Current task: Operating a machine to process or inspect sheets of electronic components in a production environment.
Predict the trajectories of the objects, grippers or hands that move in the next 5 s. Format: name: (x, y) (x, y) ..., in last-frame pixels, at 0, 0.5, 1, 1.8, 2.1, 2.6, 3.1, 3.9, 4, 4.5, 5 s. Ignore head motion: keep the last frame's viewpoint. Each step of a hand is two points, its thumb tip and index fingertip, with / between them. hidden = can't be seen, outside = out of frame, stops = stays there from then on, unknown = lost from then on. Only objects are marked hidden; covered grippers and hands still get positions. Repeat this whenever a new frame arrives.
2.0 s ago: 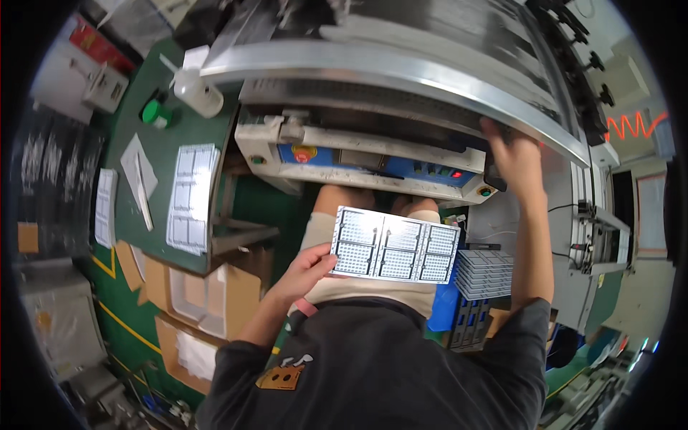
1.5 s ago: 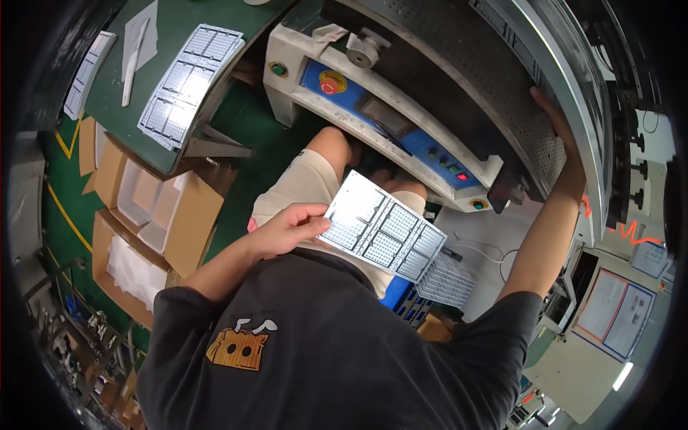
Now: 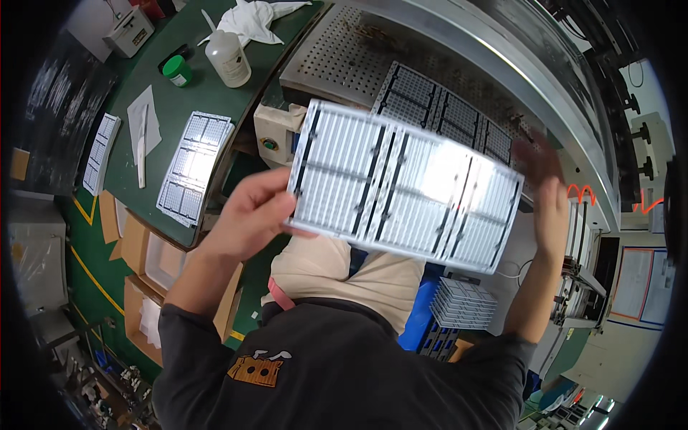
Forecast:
white circuit panel with black grid: (449, 116) (449, 116) (449, 116) (449, 116) (449, 116) (452, 140) (406, 231) (476, 255) (476, 255) (478, 264) (489, 266)
white circuit panel with black grid: (414, 191) hidden hidden hidden hidden (472, 79) hidden hidden hidden hidden hidden
left hand: (292, 195)/(324, 183) (398, 35)/(398, 23) (397, 36)/(398, 23) (357, 66)/(350, 60) (402, 174)/(406, 167) (419, 159)/(425, 166) (369, 271)/(381, 253) (387, 267)/(413, 233) (387, 265)/(413, 231) (394, 270)/(415, 235) (391, 284)/(412, 243)
right hand: (518, 185)/(535, 137) (530, 118)/(534, 112) (532, 129)/(536, 124) (572, 197)/(570, 190) (489, 242)/(496, 241) (472, 229)/(485, 225) (432, 278)/(429, 257) (487, 290)/(473, 261) (486, 290)/(474, 260) (489, 284)/(476, 257) (475, 307)/(464, 275)

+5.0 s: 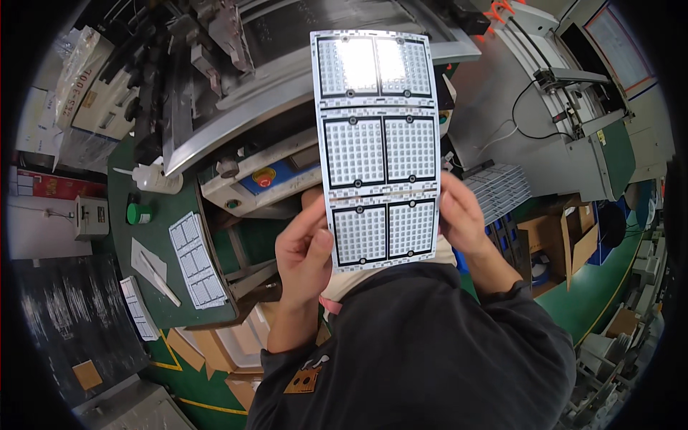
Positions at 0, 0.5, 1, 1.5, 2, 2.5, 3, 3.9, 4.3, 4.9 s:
white circuit panel with black grid: (380, 150) (447, 139) (571, 104) (576, 98) (581, 99) (581, 99) (581, 99) hidden hidden hidden
white circuit panel with black grid: (196, 262) (196, 262) (196, 262) (196, 262) (196, 262) (196, 262) (212, 257) (262, 235) (288, 238) (307, 180)
thin white separator paper: hidden hidden hidden hidden hidden hidden hidden (199, 331) (285, 398) (268, 392)
left hand: (325, 233)/(328, 188) (372, 215)/(380, 174) (387, 214)/(397, 191) (386, 205)/(393, 188) (353, 207)/(352, 188) (213, 278)/(196, 274) (240, 283)/(218, 271) (203, 340)/(210, 338) (297, 409)/(302, 414) (296, 253)/(296, 229)
right hand: (445, 191)/(414, 173) (489, 215)/(461, 195) (571, 134)/(564, 126) (575, 130)/(568, 125) (422, 179)/(414, 177) (360, 218)/(351, 214) (230, 259)/(235, 252) (283, 234)/(273, 221) (306, 227)/(296, 219) (334, 196)/(331, 169)

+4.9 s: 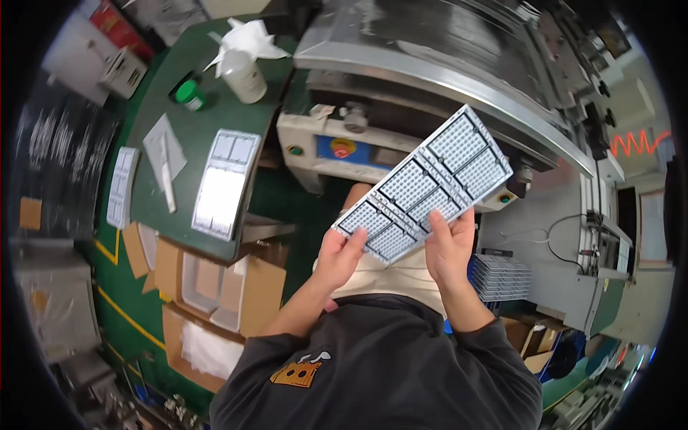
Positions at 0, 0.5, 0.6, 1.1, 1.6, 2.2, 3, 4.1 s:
white circuit panel with black grid: hidden hidden hidden (454, 47) (460, 47) (465, 107) stops
white circuit panel with black grid: (426, 187) (355, 227) (369, 240) (410, 257) (401, 246) (421, 228) (477, 73) hidden
left hand: (357, 239)/(365, 217) (286, 223)/(304, 214) (298, 227)/(315, 220) (349, 236)/(365, 237) (337, 231)/(353, 232) (334, 191)/(355, 192) (416, 43)/(410, 49) (386, 38)/(382, 26)
right hand: (435, 214)/(442, 191) (522, 148)/(535, 129) (519, 121)/(533, 104) (517, 97)/(524, 75) (503, 70)/(508, 41) (495, 153)/(502, 89) (534, 102)/(531, 95) (535, 105)/(542, 91)

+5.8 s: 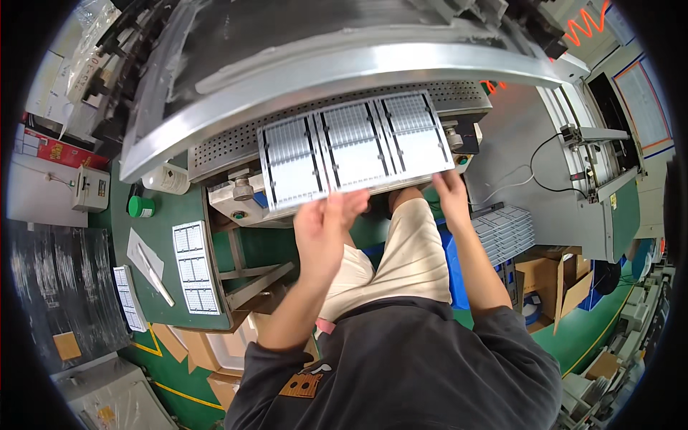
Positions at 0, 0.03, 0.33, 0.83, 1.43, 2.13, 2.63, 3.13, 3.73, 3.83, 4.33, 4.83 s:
white circuit panel with black grid: (355, 146) (357, 155) (381, 208) (393, 248) (375, 224) (364, 223) (367, 231) (532, 193) (595, 172) (596, 171) (599, 166) (604, 167)
left hand: (336, 187)/(350, 181) (340, 200)/(354, 193) (370, 265)/(379, 248) (312, 278)/(333, 238) (305, 284)/(312, 235) (298, 287)/(299, 237) (302, 296)/(301, 247) (385, 270)/(403, 228) (384, 259)/(398, 236) (379, 255)/(393, 235) (386, 245)/(400, 231) (369, 237)/(379, 224)
right hand: (433, 177)/(442, 160) (429, 188)/(434, 169) (424, 244)/(417, 225) (461, 228)/(440, 222) (439, 227)/(415, 205) (431, 230)/(406, 211) (425, 246)/(402, 226) (529, 261)/(515, 237) (586, 199)/(582, 197) (586, 197)/(581, 197) (591, 192)/(586, 196) (527, 191)/(511, 183)

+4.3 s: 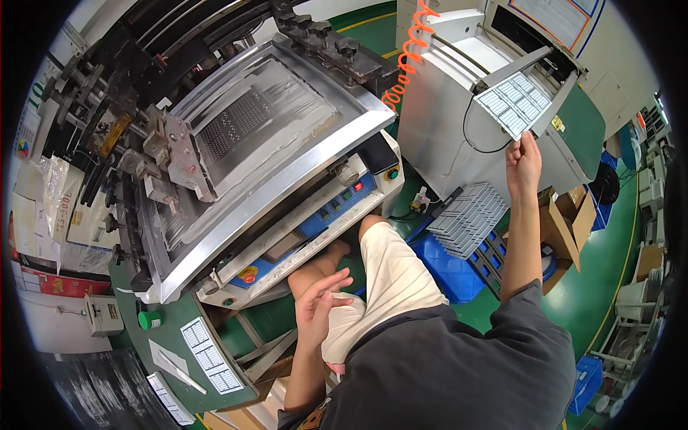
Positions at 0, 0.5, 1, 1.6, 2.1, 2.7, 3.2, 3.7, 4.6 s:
white circuit panel with black grid: (210, 357) (210, 357) (210, 357) (225, 357) (257, 349) (288, 335) (286, 340) (303, 285) (332, 325)
thin white separator paper: hidden hidden hidden hidden (249, 379) outside outside stops
left hand: (329, 290)/(339, 273) (317, 288)/(324, 273) (228, 361)/(212, 359) (255, 372)/(239, 366) (249, 368)/(247, 362) outside (249, 426)/(243, 423) (294, 320)/(299, 305) (307, 346)/(316, 336)
right hand: (526, 132)/(522, 140) (459, 172)/(441, 173) (335, 309)/(335, 314) (241, 353)/(242, 349) (267, 344)/(257, 334) (297, 323)/(287, 313) (303, 326)/(288, 312) (355, 265)/(346, 238) (247, 88)/(244, 55)

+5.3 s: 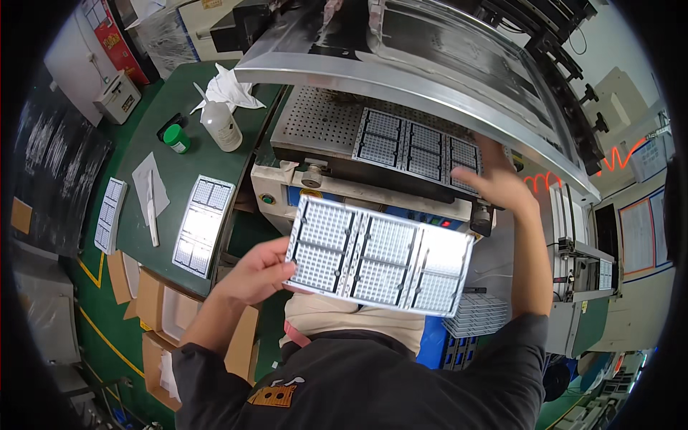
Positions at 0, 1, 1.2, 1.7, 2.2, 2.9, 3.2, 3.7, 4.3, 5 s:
white circuit panel with black grid: (421, 152) (421, 153) (421, 153) (421, 153) (421, 153) (421, 153) (421, 153) (421, 153) (391, 237) (410, 281)
left hand: (296, 266)/(316, 249) (364, 85)/(365, 80) (369, 89)/(366, 80) (371, 84)/(367, 73) (373, 84)/(371, 72) (363, 89)/(357, 75) (356, 114)/(356, 106) (391, 171)/(398, 177) (366, 270)/(372, 267) (354, 292)/(372, 275)
right hand: (459, 179)/(473, 126) (493, 134)/(496, 116) (495, 134)/(502, 114) (497, 133)/(502, 118) (498, 136)/(503, 121) (486, 126)/(490, 111) (525, 171)/(529, 165) (451, 237)/(468, 238) (419, 275)/(414, 258) (458, 286)/(441, 271)

